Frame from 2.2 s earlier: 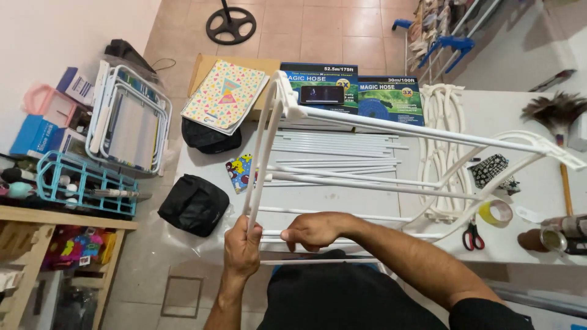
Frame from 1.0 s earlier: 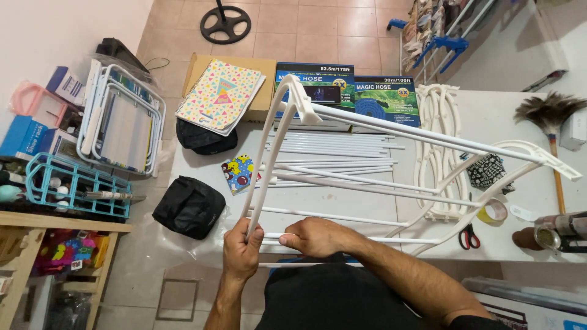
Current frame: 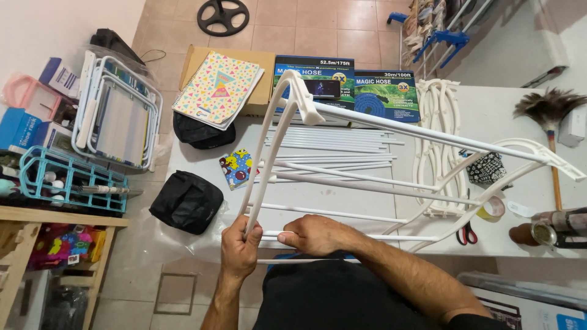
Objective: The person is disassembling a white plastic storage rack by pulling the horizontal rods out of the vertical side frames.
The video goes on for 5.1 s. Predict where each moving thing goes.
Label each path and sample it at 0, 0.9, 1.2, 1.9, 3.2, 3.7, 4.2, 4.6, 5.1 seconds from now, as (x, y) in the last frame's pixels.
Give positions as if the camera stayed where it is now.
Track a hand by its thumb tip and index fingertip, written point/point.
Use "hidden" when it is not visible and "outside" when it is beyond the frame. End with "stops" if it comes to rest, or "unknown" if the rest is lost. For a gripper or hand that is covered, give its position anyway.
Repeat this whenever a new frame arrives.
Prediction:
white wavy plastic side frame: (266, 158) (266, 157) (257, 142) (251, 130) (366, 194) (363, 170) (356, 204) (360, 233) (346, 223)
white rack frame with rods: (404, 189) (401, 191) (398, 184) (400, 175) (358, 209) (346, 196) (334, 208) (333, 229) (321, 223)
left hand: (260, 226)/(259, 233) (259, 226)/(260, 233) (252, 218)/(254, 225) (250, 216)/(252, 219) (366, 230)/(351, 233) (296, 209)/(296, 197) (330, 178)/(339, 173) (330, 204)/(340, 206) (225, 228)/(232, 219)
right hand: (277, 236)/(299, 245) (276, 234)/(298, 244) (276, 226)/(295, 230) (301, 236)/(308, 225) (323, 223)/(322, 228) (330, 235)/(329, 227) (356, 275)/(353, 250) (458, 290)/(441, 252) (358, 210)/(361, 194)

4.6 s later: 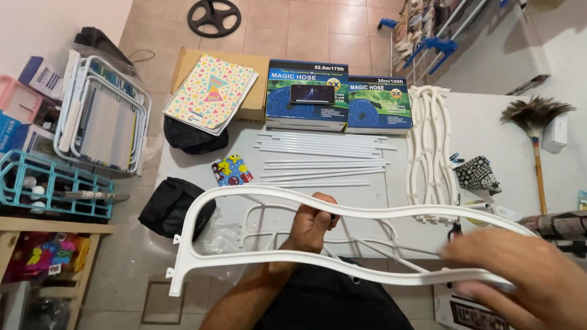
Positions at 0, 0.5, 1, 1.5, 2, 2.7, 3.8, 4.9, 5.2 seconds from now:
white wavy plastic side frame: (358, 240) (343, 229) (353, 256) (351, 260) (353, 279) (345, 282) (367, 272) (363, 281) (362, 281)
white rack frame with rods: (330, 237) (316, 229) (324, 253) (326, 253) (343, 276) (348, 278) (361, 269) (361, 273) (360, 275)
left hand: (327, 212)/(337, 213) (218, 237)/(225, 227) (239, 209)/(254, 204) (240, 215)/(255, 213) (278, 226)/(295, 225) (292, 225)/(292, 226) (271, 219)/(267, 221) (266, 223)/(259, 226) (268, 224)/(259, 227)
right hand: (457, 296)/(438, 259) (354, 217)/(357, 200) (365, 244)/(367, 230) (366, 246)/(367, 232) (306, 238)/(300, 213) (276, 251)/(273, 235) (276, 253)/(274, 239) stops

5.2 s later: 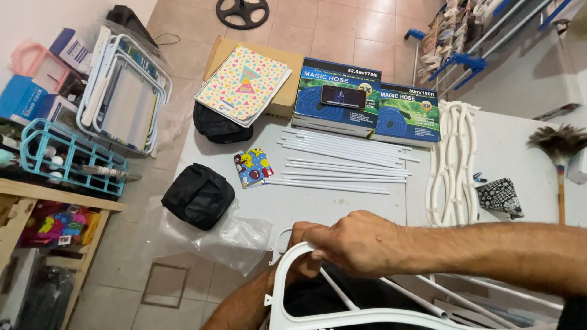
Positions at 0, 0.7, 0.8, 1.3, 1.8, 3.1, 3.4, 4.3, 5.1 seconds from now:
white wavy plastic side frame: (390, 293) (388, 295) (390, 295) (388, 301) (391, 301) (433, 252) (433, 261) (488, 71) (523, 141)
white rack frame with rods: (381, 286) (383, 285) (385, 286) (385, 292) (387, 293) (367, 243) (367, 253) (381, 265) (394, 252)
left hand: (291, 222)/(280, 224) (294, 221)/(281, 224) (296, 221)/(283, 224) (334, 236)/(311, 239) (333, 245)/(307, 250) (347, 278)/(357, 273) (342, 287)/(345, 288) (348, 282)/(350, 281) (336, 261)/(338, 268)
right hand: (315, 254)/(309, 244) (318, 258)/(293, 239) (325, 257)/(299, 233) (326, 263)/(308, 248) (324, 264)/(319, 249) (340, 291)/(342, 260) (342, 302)/(336, 289) (496, 129)/(491, 73) unknown

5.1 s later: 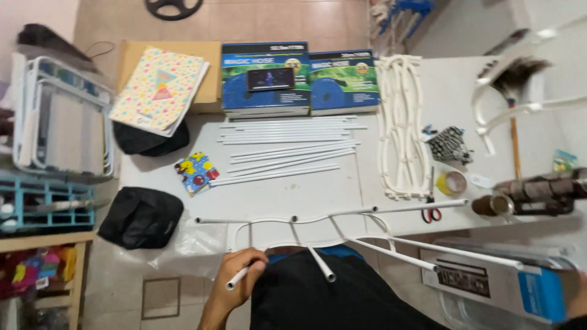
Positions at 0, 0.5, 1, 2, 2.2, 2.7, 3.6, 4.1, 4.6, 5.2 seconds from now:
white wavy plastic side frame: (441, 91) (469, 105) (413, 135) (421, 137) stops
white rack frame with rods: (321, 237) (334, 242) (334, 245) (325, 238) (321, 234) (338, 237) (336, 236) stops
left hand: (261, 260)/(267, 265) (252, 265)/(258, 266) (258, 265)/(261, 264) (274, 258)/(271, 258) (271, 251)/(268, 254) (266, 250)/(269, 248) (263, 248)/(262, 244) stops

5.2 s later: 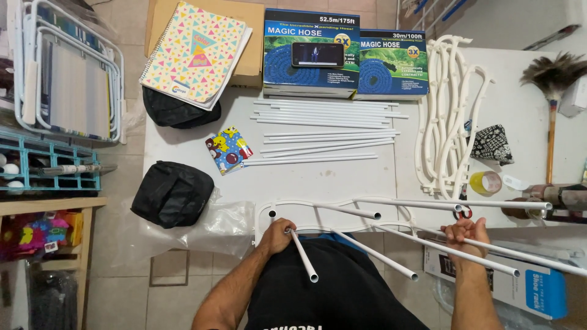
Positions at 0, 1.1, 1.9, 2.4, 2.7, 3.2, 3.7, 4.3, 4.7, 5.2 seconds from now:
white rack frame with rods: (374, 229) (374, 230) (373, 230) (373, 230) (373, 230) (373, 230) (373, 230) (375, 203) (385, 189) (389, 213)
left hand: (297, 234)/(295, 230) (297, 234)/(295, 230) (296, 234)/(296, 230) (296, 234)/(295, 230) (296, 234)/(295, 230) (296, 234)/(295, 230) (296, 234)/(295, 230) (282, 225)/(287, 225) (277, 208)/(273, 207) (271, 227)/(270, 241)
right hand: (485, 218)/(461, 225) (484, 218)/(460, 225) (484, 220)/(460, 226) (483, 219)/(460, 227) (484, 220)/(460, 227) (483, 220)/(460, 227) (484, 219)/(460, 226) (491, 222)/(469, 229) (471, 219)/(445, 215) (371, 227)/(371, 228)

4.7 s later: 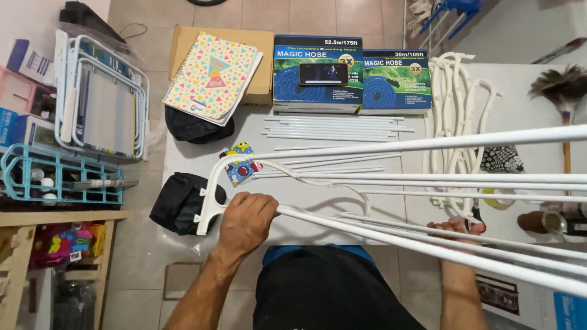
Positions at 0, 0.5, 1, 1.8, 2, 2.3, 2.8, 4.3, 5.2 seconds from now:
white rack frame with rods: (385, 194) (379, 208) (369, 223) (381, 259) (381, 270) (378, 263) (378, 261) (343, 217) (364, 257)
white rod: hidden hidden hidden hidden hidden hidden hidden (335, 134) (386, 206)
left hand: (278, 209)/(275, 208) (268, 221)/(268, 235) (288, 238)/(283, 247) (300, 224)/(313, 205) (311, 232)/(309, 219) (294, 241)/(298, 234) (289, 236)/(298, 228) (281, 207)/(287, 197) (274, 228)/(277, 235)
right hand: (478, 227)/(451, 223) (377, 236)/(377, 238) unknown

